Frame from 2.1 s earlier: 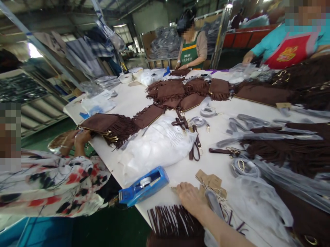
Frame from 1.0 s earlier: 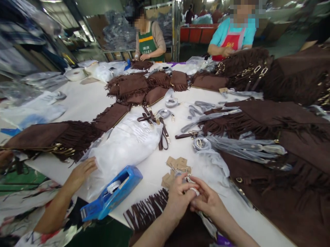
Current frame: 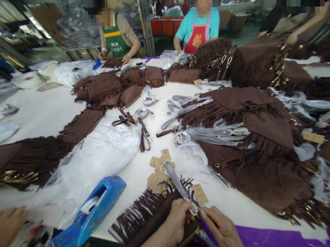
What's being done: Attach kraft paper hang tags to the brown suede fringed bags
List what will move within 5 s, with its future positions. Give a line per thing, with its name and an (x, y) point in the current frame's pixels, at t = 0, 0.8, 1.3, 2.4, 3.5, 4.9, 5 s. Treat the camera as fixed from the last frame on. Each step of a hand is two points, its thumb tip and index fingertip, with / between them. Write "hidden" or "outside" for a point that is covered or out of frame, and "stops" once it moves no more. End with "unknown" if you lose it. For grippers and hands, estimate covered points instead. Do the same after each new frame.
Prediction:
left hand: (194, 202)/(193, 206) (201, 211)/(199, 216) (197, 217)/(198, 217) (206, 215)/(202, 216) (193, 223)/(201, 223) (195, 221)/(200, 224) (195, 220)/(199, 225)
right hand: (201, 215)/(197, 218) (204, 216)/(198, 214) (206, 217)/(199, 210) (208, 215)/(202, 214) (208, 222)/(209, 231) (203, 216)/(204, 227) (203, 217)/(204, 227)

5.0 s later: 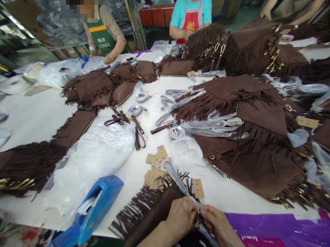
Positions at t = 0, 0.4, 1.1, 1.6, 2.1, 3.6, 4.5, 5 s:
left hand: (193, 212)/(197, 216) (191, 210)/(195, 214) (192, 215)/(198, 215) (192, 215)/(198, 215) (192, 214)/(198, 215) (192, 215)/(194, 215) (185, 213)/(187, 216) (184, 209)/(185, 208)
right hand: (200, 208)/(201, 218) (200, 209)/(199, 216) (200, 213)/(200, 219) (208, 218)/(200, 217) (207, 218)/(199, 217) (201, 214)/(201, 222) (204, 213)/(200, 212) (195, 207)/(195, 214)

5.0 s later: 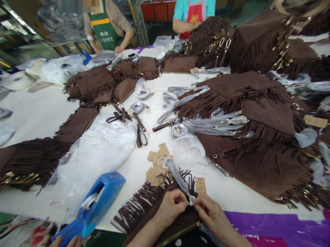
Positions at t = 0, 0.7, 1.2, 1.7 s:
kraft paper hang tag: (201, 186) (203, 189) (221, 223) (193, 211)
left hand: (186, 206)/(186, 205) (194, 204)/(191, 207) (194, 201)/(189, 202) (198, 231)/(197, 236)
right hand: (197, 205)/(196, 212) (213, 202)/(196, 192) (211, 213)/(213, 223) (197, 208)/(198, 219)

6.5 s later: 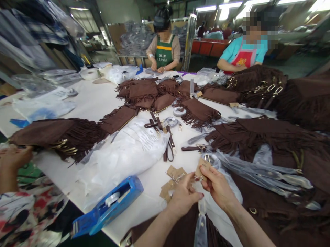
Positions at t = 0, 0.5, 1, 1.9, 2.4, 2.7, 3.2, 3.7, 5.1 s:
brown suede fringed bag with wrapped strap: (178, 232) (170, 226) (174, 232) (184, 241) (184, 246) outside outside outside outside
kraft paper hang tag: (203, 169) (221, 219) (215, 224) hidden hidden hidden hidden hidden hidden
left hand: (201, 196)/(197, 177) (195, 222)/(196, 228) (191, 218)/(199, 212) (198, 211)/(204, 209) (201, 214)/(205, 211) (201, 212)/(205, 208) (198, 213)/(204, 211) (198, 212)/(199, 213) (203, 207)/(201, 209)
right hand: (201, 167)/(200, 169) (225, 218)/(230, 223) (208, 232)/outside (210, 220)/(204, 217) (209, 222)/(203, 217) (211, 221)/(205, 218) (208, 216)/(202, 218) (208, 221)/(202, 220) (206, 197)/(208, 209)

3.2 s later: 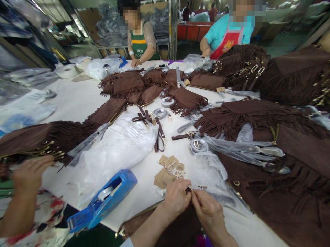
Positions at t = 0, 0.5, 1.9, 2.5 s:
left hand: (188, 193)/(194, 190) (188, 192)/(189, 193) (191, 187)/(190, 189) (192, 185)/(188, 185)
right hand: (196, 194)/(191, 196) (196, 198)/(191, 199) (193, 178)/(196, 188) (205, 204)/(200, 196)

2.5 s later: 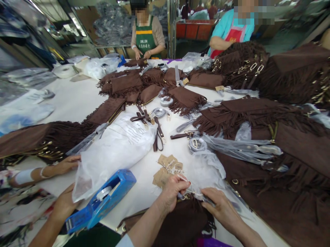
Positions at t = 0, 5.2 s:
right hand: (204, 203)/(199, 195) (179, 167)/(173, 165)

